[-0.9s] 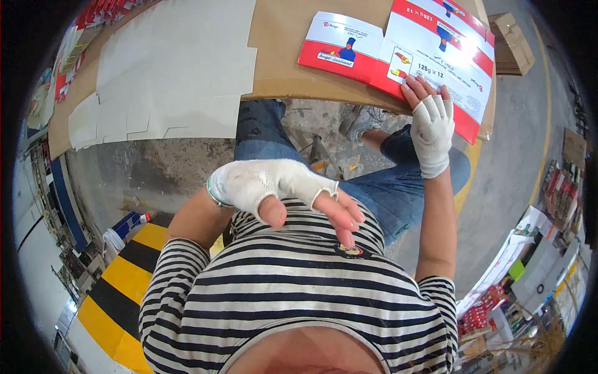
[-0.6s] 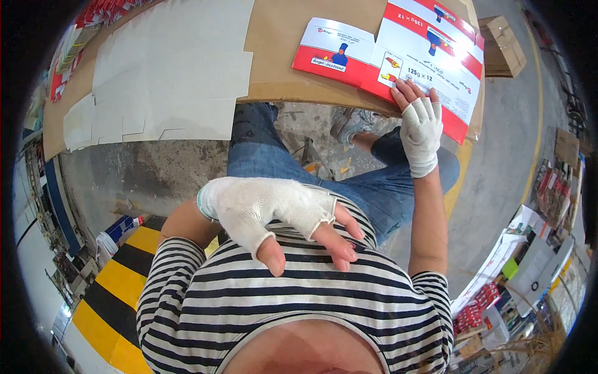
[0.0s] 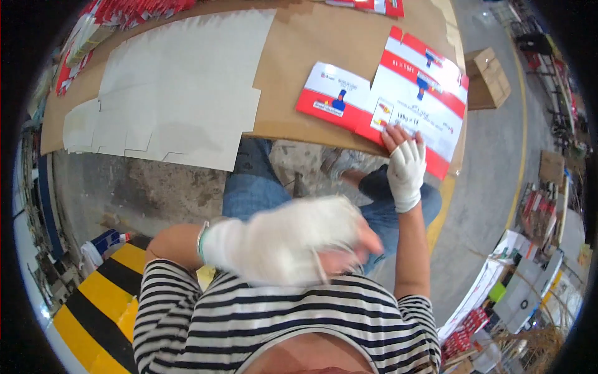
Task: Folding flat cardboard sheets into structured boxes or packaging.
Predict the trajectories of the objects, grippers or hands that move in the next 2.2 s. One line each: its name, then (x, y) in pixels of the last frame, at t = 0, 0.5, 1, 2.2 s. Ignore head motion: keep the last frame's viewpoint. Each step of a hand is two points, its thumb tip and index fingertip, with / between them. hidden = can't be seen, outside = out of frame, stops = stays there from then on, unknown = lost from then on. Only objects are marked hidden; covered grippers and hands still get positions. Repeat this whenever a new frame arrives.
red and white printed flat carton: (404, 101) (404, 101) (404, 101) outside
left hand: (348, 269)/(368, 246) (360, 320)/(383, 276) (356, 126)/(363, 75) (214, 206)/(210, 201)
right hand: (393, 151)/(385, 133) (400, 149)/(388, 131) (427, 185)/(454, 174) (400, 2)/outside

